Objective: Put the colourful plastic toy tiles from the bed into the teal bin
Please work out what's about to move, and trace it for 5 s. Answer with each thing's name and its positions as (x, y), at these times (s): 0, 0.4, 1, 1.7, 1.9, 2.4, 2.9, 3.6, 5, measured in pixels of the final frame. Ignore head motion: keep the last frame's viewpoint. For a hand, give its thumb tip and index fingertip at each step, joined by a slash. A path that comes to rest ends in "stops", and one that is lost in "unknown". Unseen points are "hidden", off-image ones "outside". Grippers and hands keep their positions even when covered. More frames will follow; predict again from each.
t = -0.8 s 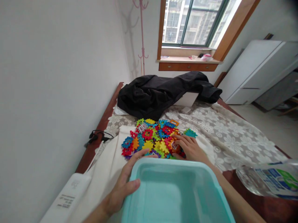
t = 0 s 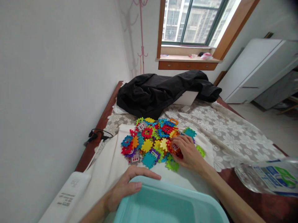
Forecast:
teal plastic bin: (170, 206) (172, 201) (172, 201) (172, 202) (172, 202) (172, 203) (172, 202) (173, 200) (170, 197)
red and orange toy tiles: (176, 148) (193, 159) (169, 217) stops
yellow toy tiles: (164, 145) (164, 145) (164, 145) (164, 145) (164, 145) (164, 145) (162, 146) (168, 156) (175, 203)
left hand: (142, 184)/(153, 177) (143, 177)/(151, 170) (142, 177)/(150, 172) stops
right hand: (174, 153)/(171, 146) (206, 174)/(194, 159) (171, 152)/(166, 144) (178, 146)/(178, 144) (172, 150)/(169, 151) (172, 147)/(165, 141) (164, 153)/(162, 140) (167, 166)/(164, 150) (172, 150)/(174, 137)

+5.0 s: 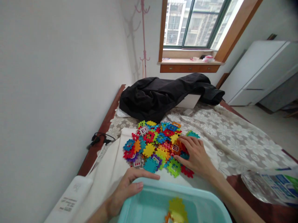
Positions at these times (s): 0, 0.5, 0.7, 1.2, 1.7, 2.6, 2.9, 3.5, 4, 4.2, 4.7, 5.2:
orange toy tiles: (176, 147) (178, 146) (178, 151) (203, 200) (199, 210) outside stops
green, red and blue toy tiles: (174, 167) (174, 167) (174, 167) (174, 167) (174, 167) (173, 165) (172, 166) (171, 164) (173, 175) (173, 174) (176, 162) (176, 162)
right hand: (175, 155)/(176, 141) (180, 150)/(175, 149) (182, 151)/(178, 150) (204, 184)/(202, 178) (174, 175)/(174, 155) (174, 171)/(166, 161) (173, 169)/(166, 164) (174, 166)/(170, 166) (170, 183)/(163, 172) (167, 181)/(167, 176) (170, 161)/(171, 154) (169, 163)/(173, 159)

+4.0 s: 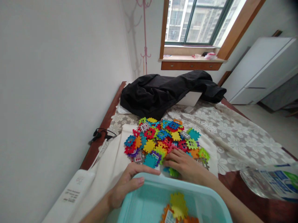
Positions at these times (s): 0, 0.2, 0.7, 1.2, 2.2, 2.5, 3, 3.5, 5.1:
green, red and blue toy tiles: (173, 170) (173, 169) (176, 158) (176, 158) (168, 217) (168, 217) (168, 217) (168, 217) hidden
red and teal toy tiles: hidden hidden hidden hidden (190, 164) (189, 161) (177, 159) (178, 199) (170, 205)
orange, green and purple toy tiles: hidden hidden hidden hidden hidden hidden hidden (192, 153) (199, 159)
right hand: (169, 177)/(163, 167) (167, 176)/(167, 171) (170, 157)/(171, 150) (169, 159)/(173, 154) (200, 172)/(190, 167) (191, 168)/(187, 151) (175, 160)/(174, 158) (191, 183)/(181, 163) (205, 162)/(198, 155)

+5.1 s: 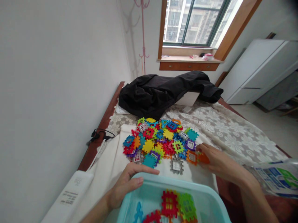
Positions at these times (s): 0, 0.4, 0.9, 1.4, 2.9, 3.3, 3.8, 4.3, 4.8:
teal plastic bin: (172, 202) (173, 202) (173, 202) (173, 202) (173, 202) (173, 201) (172, 201) (149, 201) (173, 205)
orange, green and purple toy tiles: (197, 158) (193, 156) (177, 166) (174, 171) (183, 151) (191, 153) (202, 156) outside (150, 219)
right hand: (203, 161)/(197, 154) (193, 160)/(185, 151) (177, 174)/(167, 163) (166, 171)/(169, 172) (178, 155)/(182, 151) (188, 156)/(189, 150) (199, 165)/(193, 149) outside/(162, 207) (170, 147)/(169, 145)

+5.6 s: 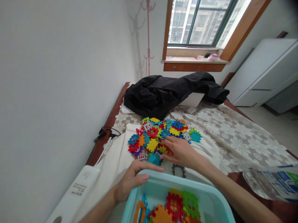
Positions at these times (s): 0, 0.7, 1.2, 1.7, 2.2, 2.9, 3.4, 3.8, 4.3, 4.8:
teal, red and yellow toy tiles: (162, 152) (165, 154) (174, 176) (189, 213) stops
blue, grey and orange toy tiles: (183, 155) (183, 155) (183, 155) (180, 156) (177, 172) (178, 154) (165, 155) (167, 157) (167, 158) (163, 156)
right hand: (161, 157)/(161, 146) (166, 158)/(161, 150) (181, 167)/(179, 159) (184, 163)/(177, 150) (184, 176)/(170, 164) (184, 159)/(175, 152) (170, 162)/(161, 152) (173, 163)/(163, 153) (174, 161)/(163, 157) (166, 162)/(159, 153)

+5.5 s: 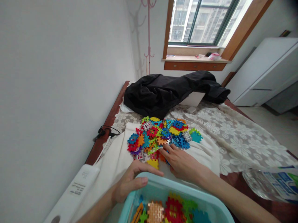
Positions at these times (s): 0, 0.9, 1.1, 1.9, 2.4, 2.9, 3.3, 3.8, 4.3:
teal plastic bin: (176, 202) (176, 202) (176, 202) (154, 203) (165, 210) (165, 208) (166, 204) (177, 199) (177, 197)
blue, grey and orange toy tiles: (164, 157) (169, 160) (169, 161) (164, 208) (162, 210) stops
yellow square toy tile: (152, 164) (152, 164) (152, 164) (152, 164) (151, 170) (156, 166) (167, 159) hidden hidden
left hand: (149, 180)/(158, 174) (149, 181)/(159, 174) (149, 181)/(159, 174) (151, 201)/(165, 185) (153, 207)/(167, 196) (154, 204)/(168, 194) (152, 195)/(162, 185) (147, 180)/(153, 170) (147, 181)/(152, 170)
right hand: (171, 164)/(161, 156) (170, 161)/(166, 156) (169, 161)/(164, 157) outside (152, 180)/(148, 171) (158, 172)/(154, 164) (168, 175)/(167, 163) (180, 139)/(174, 129) (179, 131)/(174, 128)

